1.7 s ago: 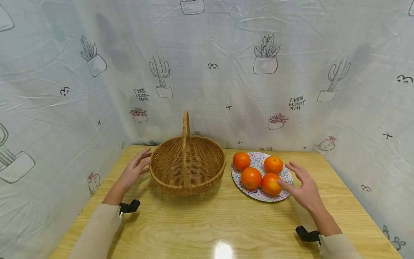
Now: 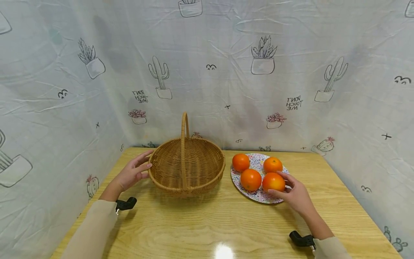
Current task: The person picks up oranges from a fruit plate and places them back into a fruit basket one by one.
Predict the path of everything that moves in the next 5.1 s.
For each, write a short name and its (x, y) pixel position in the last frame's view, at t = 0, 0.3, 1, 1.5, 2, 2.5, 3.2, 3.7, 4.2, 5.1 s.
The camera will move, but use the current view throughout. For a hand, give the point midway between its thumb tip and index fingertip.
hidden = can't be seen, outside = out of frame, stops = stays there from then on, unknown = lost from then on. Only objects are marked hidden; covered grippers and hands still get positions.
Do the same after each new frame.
large orange: (274, 183) (273, 179) (257, 162) (241, 155) (230, 145) (220, 143) (203, 143) (196, 144) (195, 144) (194, 173)
right hand: (272, 181) (272, 177) (255, 161) (239, 152) (227, 143) (217, 140) (199, 138) (190, 140) (188, 145) (189, 149)

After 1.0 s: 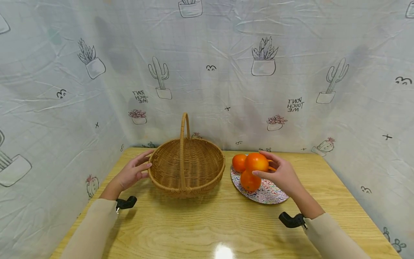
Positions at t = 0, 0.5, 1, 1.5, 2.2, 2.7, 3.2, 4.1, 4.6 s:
large orange: (257, 164) (240, 157) (229, 148) (219, 146) (202, 145) (195, 146) (195, 145) (193, 175) (193, 175)
right hand: (255, 163) (239, 154) (227, 145) (216, 141) (199, 139) (190, 141) (187, 145) (189, 149) (194, 146)

